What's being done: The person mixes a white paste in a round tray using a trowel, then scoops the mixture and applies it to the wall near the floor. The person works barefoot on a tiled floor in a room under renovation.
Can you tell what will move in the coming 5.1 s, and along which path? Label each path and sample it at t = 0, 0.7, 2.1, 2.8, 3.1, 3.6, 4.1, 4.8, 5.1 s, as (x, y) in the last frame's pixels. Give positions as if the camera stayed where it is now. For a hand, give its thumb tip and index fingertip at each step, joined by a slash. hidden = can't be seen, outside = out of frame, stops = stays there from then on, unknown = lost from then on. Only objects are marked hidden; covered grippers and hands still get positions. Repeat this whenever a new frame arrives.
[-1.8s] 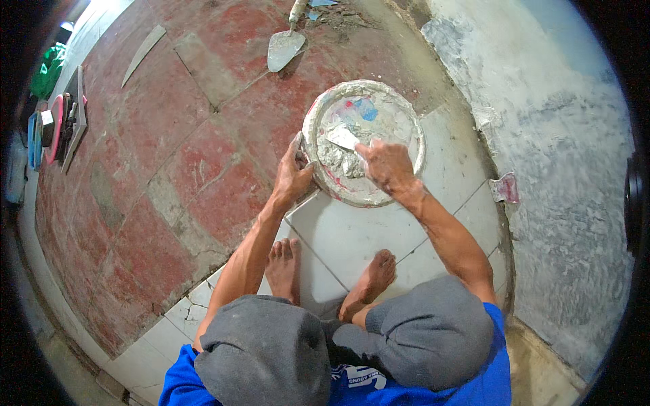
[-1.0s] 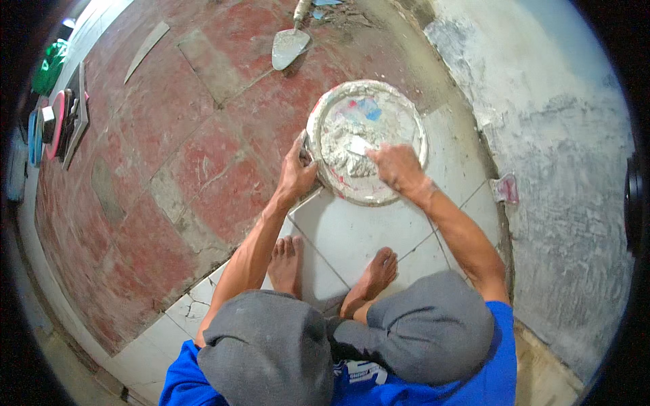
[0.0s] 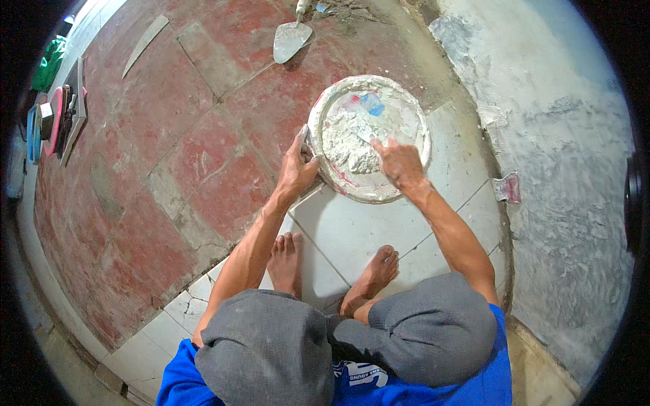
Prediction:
narrow metal putty knife: (369, 138) (373, 144) (361, 120) (359, 135) (369, 133) (360, 141) (368, 147) (356, 138) (367, 145)
right hand: (385, 155)/(377, 144) (395, 163)/(387, 154) (381, 144)/(371, 130) (378, 152)/(369, 142) (386, 148)/(383, 144) (378, 155)/(372, 147) stops

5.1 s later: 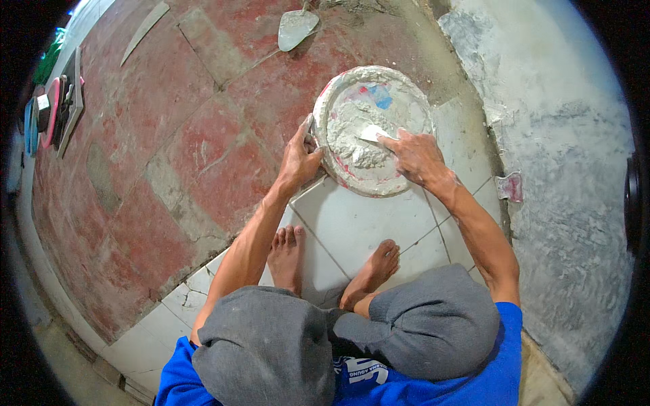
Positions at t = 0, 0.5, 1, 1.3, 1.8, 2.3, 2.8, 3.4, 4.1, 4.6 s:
narrow metal putty knife: (376, 135) (362, 122) (390, 96) (392, 96) (409, 135) (409, 144) (399, 169) (378, 163) (393, 163) (395, 153)
left hand: (322, 147)/(312, 118) (326, 146)/(315, 115) (325, 147)/(315, 115) (323, 146)/(316, 115) (323, 146)/(313, 115) (326, 148)/(315, 117) (323, 139)/(322, 125) (323, 129)/(326, 122) (323, 130)/(323, 122) (317, 135)/(315, 130)
right hand: (398, 154)/(379, 136) (387, 146)/(369, 127) (401, 118)/(396, 104) (404, 118)/(398, 107) (416, 158)/(415, 142) (419, 167)/(418, 152) (408, 186)/(404, 184) (395, 189)/(385, 170) (407, 178)/(403, 169) (404, 168)/(402, 165)

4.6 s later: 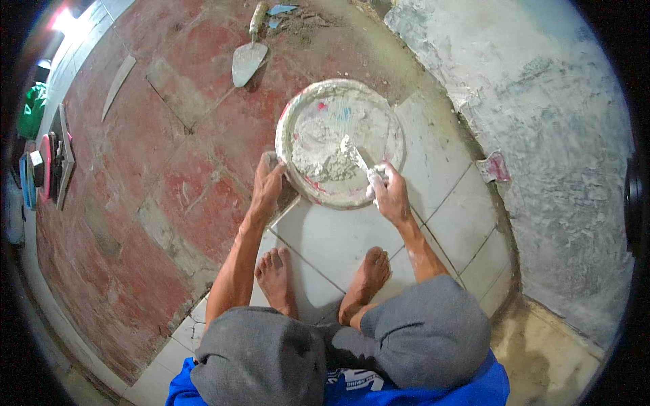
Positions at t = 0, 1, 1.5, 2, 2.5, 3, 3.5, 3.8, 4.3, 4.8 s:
narrow metal putty knife: (362, 162) (326, 189) (339, 189) (333, 184) (328, 179) (322, 194) (279, 164) stops
wide pink scraper: (493, 168) (490, 167) (470, 165) (339, 200) (357, 152) (320, 177) (338, 152) (320, 154) (294, 163) (297, 146)
left hand: (284, 161)/(282, 156) (334, 199)/(335, 194) (344, 211)/(346, 202) (352, 214)/(353, 211) (325, 209)/(322, 196) (326, 207)/(321, 188) (288, 187)/(280, 182) (295, 182)/(285, 179) (297, 177)/(282, 175) (298, 177)/(284, 175)
right hand: (373, 175)/(371, 173) (481, 170)/(487, 182) (457, 182)/(467, 176) (354, 215)/(349, 201) (368, 161)/(366, 150) (339, 199)/(331, 181) (353, 154)/(352, 148) (339, 157)/(340, 152) (328, 173)/(327, 165) (325, 153)/(327, 144)

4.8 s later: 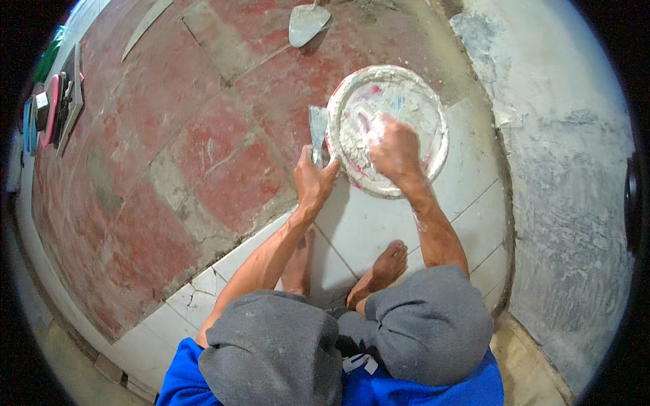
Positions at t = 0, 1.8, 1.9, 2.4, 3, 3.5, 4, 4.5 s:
wide pink scraper: (368, 126) (363, 155) (375, 142) (361, 138) (372, 113) (393, 124) (373, 122) (387, 109)
right hand: (371, 136)/(374, 127) (375, 164)/(372, 152) (384, 158)/(382, 147) (375, 146)/(376, 138) (371, 109)/(381, 112) (382, 112)/(390, 121) (377, 118)/(382, 114) (384, 120)/(386, 111)

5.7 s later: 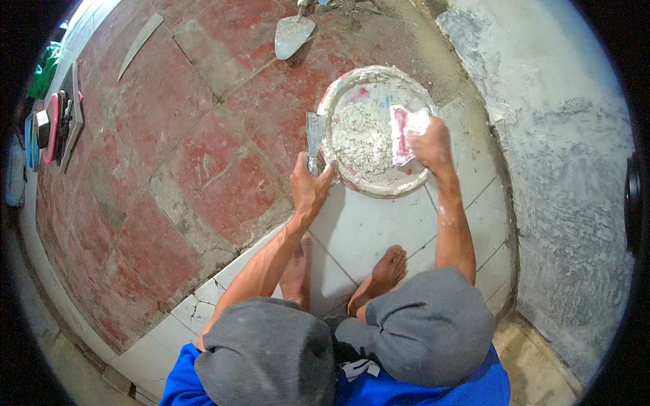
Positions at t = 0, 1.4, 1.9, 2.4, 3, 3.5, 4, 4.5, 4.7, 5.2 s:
narrow metal putty knife: (314, 139) (312, 138) (313, 138) (312, 138) (309, 138) (308, 138) (297, 117) (300, 104) (304, 100) (307, 99)
wide pink scraper: (406, 132) (414, 108) (392, 90) (358, 106) (374, 132) (387, 138) (400, 140) (341, 113) (405, 114) (392, 90)
left hand: (328, 161)/(313, 154) (327, 164)/(316, 156) (328, 163)/(318, 155) (327, 161)/(317, 155) (327, 162)/(316, 152) (322, 160)/(313, 152) (293, 138)/(284, 135) (307, 125)/(303, 116) (312, 123)/(307, 113) (316, 122)/(310, 113)
right hand: (397, 124)/(402, 127) (418, 122)/(417, 109) (393, 102)/(390, 98) (373, 108)/(370, 107) (393, 138)/(389, 129) (394, 157)/(391, 143) (409, 154)/(409, 138) (357, 108)/(359, 103) (399, 113)/(401, 111) (394, 107)/(386, 103)

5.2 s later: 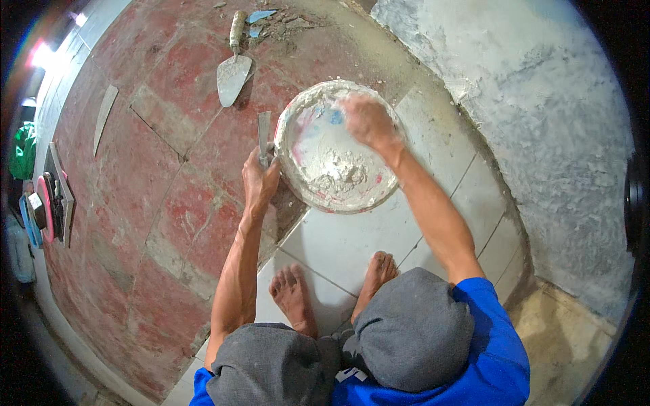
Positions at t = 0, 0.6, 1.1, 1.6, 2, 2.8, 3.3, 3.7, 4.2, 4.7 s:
round tray of white paste: (340, 146) (333, 148) (336, 146) (337, 148) (336, 150) (339, 154) (339, 153) (341, 165) (346, 175) (198, 19)
narrow metal putty knife: (264, 137) (257, 139) (250, 137) (261, 140) (259, 140) (267, 137) (262, 135) (259, 134) (251, 168) (110, 143)
wide pink scraper: (341, 105) (319, 159) (317, 145) (301, 133) (320, 153) (322, 170) (344, 166) (355, 152) (366, 195) (254, 58)
left hand: (278, 157)/(271, 149) (268, 160)/(265, 152) (266, 160)/(267, 150) (271, 163)/(266, 150) (275, 160)/(270, 151) (280, 158)/(271, 150) (283, 142)/(267, 141) (279, 153)/(276, 149) (296, 190)/(289, 178) (162, 130)/(154, 119)
right hand: (347, 121)/(340, 119) (333, 149)/(330, 148) (328, 150)/(322, 150) (316, 147)/(313, 149) (347, 154)/(329, 152) (341, 172)/(332, 167) (360, 175)/(353, 163) (375, 164)/(365, 150) (368, 210)/(372, 199) (274, 91)/(272, 60)

